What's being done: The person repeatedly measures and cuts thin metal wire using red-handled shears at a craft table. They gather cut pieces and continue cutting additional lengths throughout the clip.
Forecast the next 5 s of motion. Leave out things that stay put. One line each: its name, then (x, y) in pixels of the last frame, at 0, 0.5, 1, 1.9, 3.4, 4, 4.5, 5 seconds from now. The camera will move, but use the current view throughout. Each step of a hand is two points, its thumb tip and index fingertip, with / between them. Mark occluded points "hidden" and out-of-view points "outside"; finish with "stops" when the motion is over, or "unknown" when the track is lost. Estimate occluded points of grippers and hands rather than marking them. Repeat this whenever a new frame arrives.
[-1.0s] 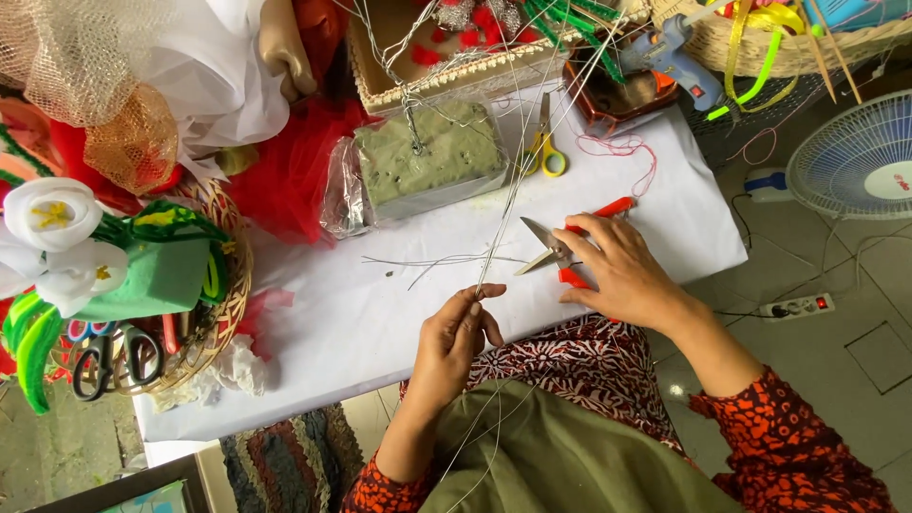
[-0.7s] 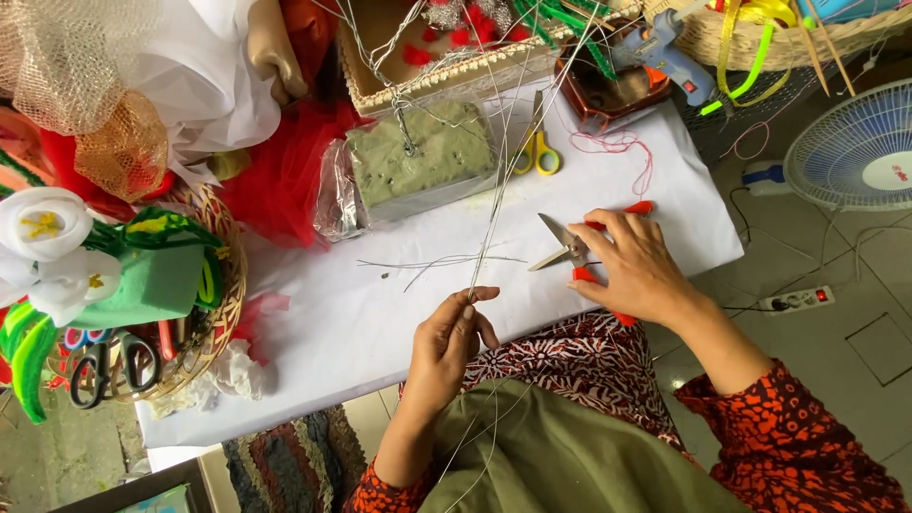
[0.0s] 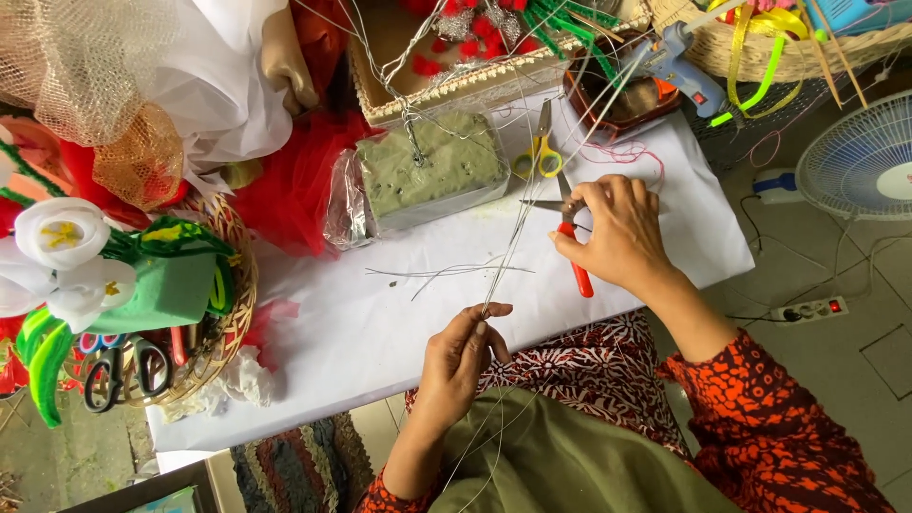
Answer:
bundle of long thin wires: (519, 228) (529, 221) (559, 226) (532, 203) (319, 271) (373, 289) (442, 315) (450, 318)
left hand: (482, 325)/(507, 309) (480, 324)/(500, 310) (480, 325)/(495, 325) (482, 303)/(504, 283) (409, 315)/(418, 313) (451, 322)/(461, 321) (444, 315)/(450, 315) (456, 320)/(465, 318)
right hand: (561, 242)/(577, 208) (591, 222)/(589, 191) (631, 120)/(612, 147) (627, 120)/(573, 99) (496, 313)/(492, 302) (491, 329)/(485, 326) (539, 320)/(538, 320) (551, 315)/(551, 323)

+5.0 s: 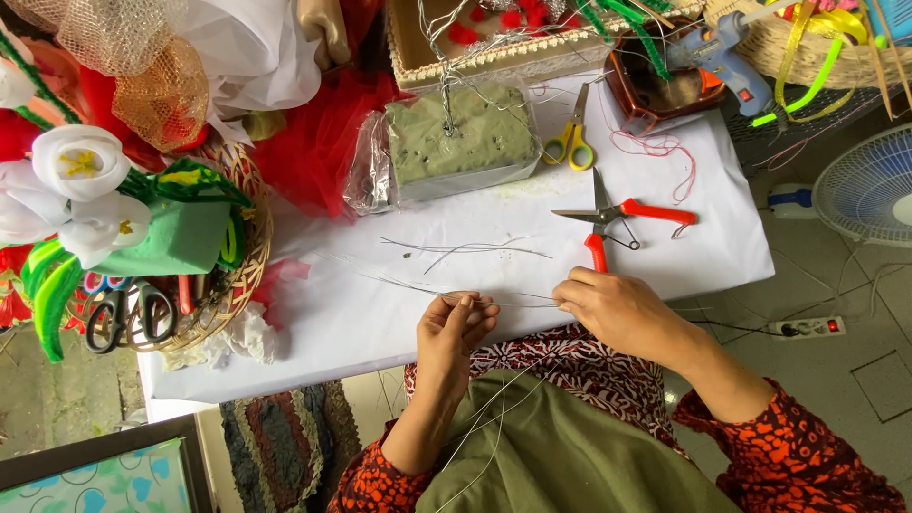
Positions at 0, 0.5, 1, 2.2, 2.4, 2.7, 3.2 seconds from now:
bundle of long thin wires: (463, 295) (468, 286) (438, 271) stops
crumpled white scraps: (234, 339) (234, 339) (234, 339) (147, 370) (138, 370) (137, 364) (138, 394)
left hand: (467, 298)/(476, 297) (450, 311)/(466, 306) (375, 319)/(370, 312) (166, 368)/(158, 374) (156, 361)/(153, 368) (161, 357)/(153, 357) (173, 327)/(147, 352)
right hand: (565, 302)/(563, 310) (563, 272)/(562, 278) (534, 263)/(524, 256) (581, 251)/(572, 236) (615, 239)/(613, 233) (595, 281)/(628, 251) (610, 262)/(632, 245)

